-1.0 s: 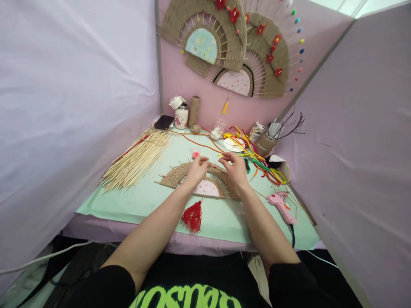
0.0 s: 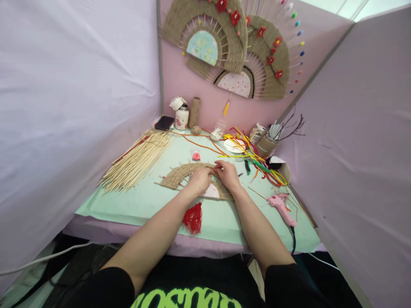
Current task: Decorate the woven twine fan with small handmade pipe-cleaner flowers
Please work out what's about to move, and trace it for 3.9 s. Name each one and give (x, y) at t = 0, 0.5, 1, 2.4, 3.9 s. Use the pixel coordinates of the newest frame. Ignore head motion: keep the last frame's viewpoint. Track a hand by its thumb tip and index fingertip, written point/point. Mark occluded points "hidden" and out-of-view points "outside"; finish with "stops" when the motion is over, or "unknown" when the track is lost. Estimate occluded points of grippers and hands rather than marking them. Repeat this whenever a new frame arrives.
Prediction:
left hand: (210, 175)/(217, 174) (210, 173)/(216, 167) (212, 173)/(216, 168) (209, 173)/(212, 169) (211, 172)/(211, 167)

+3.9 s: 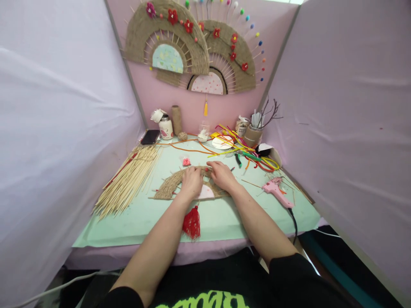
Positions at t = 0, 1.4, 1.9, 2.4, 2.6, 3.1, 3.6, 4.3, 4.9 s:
pink clay lump in plastic wrap: (186, 162) (207, 165) (187, 165) (181, 167) stops
left hand: (202, 175)/(202, 170) (206, 170)/(204, 166) (187, 166)/(184, 166) (189, 156)/(207, 156) (176, 159)/(193, 155) (175, 158)/(193, 154) (176, 158)/(195, 154) (177, 159)/(195, 155) (173, 159)/(191, 154)
right hand: (213, 172)/(206, 163) (207, 165)/(207, 165) (215, 159)/(215, 158) (202, 171)/(199, 172) (198, 178)/(190, 173) (194, 182)/(191, 168) (193, 188)/(188, 172) (192, 189)/(187, 173) (195, 184)/(191, 171)

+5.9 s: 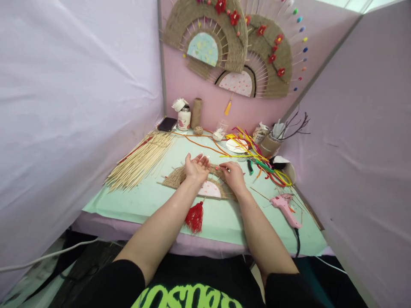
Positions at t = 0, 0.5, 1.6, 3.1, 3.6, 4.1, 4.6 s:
pink clay lump in plastic wrap: (198, 159) (198, 159) (198, 159) (207, 154) (215, 157) (216, 160) (219, 163)
left hand: (190, 153)/(200, 154) (194, 155)/(203, 156) (199, 157)/(205, 160) (207, 156)/(203, 148) (213, 162)/(215, 151) (211, 161)/(218, 156) (215, 163)/(220, 160)
right hand: (222, 166)/(218, 167) (222, 170)/(219, 170) (221, 169)/(218, 170) (227, 162)/(225, 158) (231, 161)/(226, 158) (228, 165)/(222, 161) (223, 166)/(220, 162)

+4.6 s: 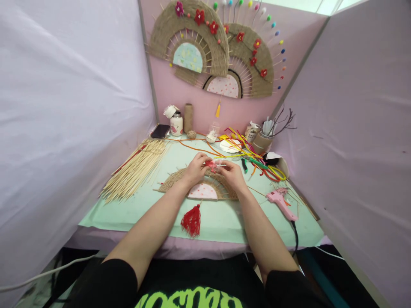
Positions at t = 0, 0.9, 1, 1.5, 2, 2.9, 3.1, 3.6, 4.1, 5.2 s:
pink clay lump in plastic wrap: (211, 165) (212, 163) (212, 163) (211, 163) (194, 164) hidden hidden hidden hidden hidden
left hand: (209, 166)/(213, 162) (213, 165)/(211, 161) (213, 166)/(211, 161) (212, 165)/(211, 161) (199, 164)/(197, 159) (208, 161)/(208, 156) (205, 163)/(207, 158) (205, 163)/(208, 156) (205, 163)/(208, 156) (186, 151)/(204, 151)
right hand: (216, 168)/(214, 164) (215, 166)/(216, 168) (215, 166)/(215, 166) (215, 167)/(216, 168) (221, 161)/(221, 161) (221, 163)/(218, 159) (219, 165)/(215, 163) (213, 168)/(210, 165) (214, 167)/(210, 166) (199, 179)/(197, 162)

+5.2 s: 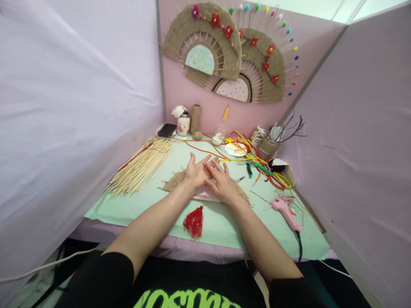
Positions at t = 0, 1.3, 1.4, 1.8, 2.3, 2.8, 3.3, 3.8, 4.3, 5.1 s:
left hand: (192, 151)/(210, 152) (218, 164)/(220, 166) (219, 168)/(220, 167) (218, 166)/(216, 166) (219, 167)/(214, 163) (221, 171)/(216, 167) (192, 149)/(191, 145) (193, 146)/(190, 148) (195, 153)/(192, 153) (196, 156)/(192, 156)
right hand: (204, 181)/(203, 163) (220, 169)/(224, 158) (220, 169)/(224, 157) (219, 169)/(220, 163) (220, 169)/(219, 166) (221, 171)/(222, 173) (211, 163)/(208, 165) (203, 164)/(202, 165) (203, 168)/(202, 169) (209, 169)/(205, 170)

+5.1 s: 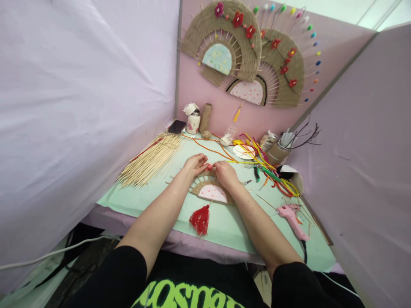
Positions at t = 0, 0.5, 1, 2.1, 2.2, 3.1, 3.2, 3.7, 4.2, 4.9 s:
left hand: (205, 154)/(201, 154) (203, 154)/(202, 153) (205, 156)/(202, 154) (206, 156)/(203, 155) (206, 156)/(203, 155) (210, 156)/(212, 148) (209, 155)/(212, 148) (196, 145)/(212, 146) (195, 144)/(213, 146) (191, 146)/(210, 146)
right hand: (217, 168)/(213, 169) (215, 167)/(211, 167) (213, 169)/(210, 168) (214, 170)/(209, 169) (216, 168)/(210, 167) (226, 166)/(220, 165) (226, 166)/(221, 163) (206, 175)/(208, 157) (205, 176)/(211, 155) (203, 180)/(208, 158)

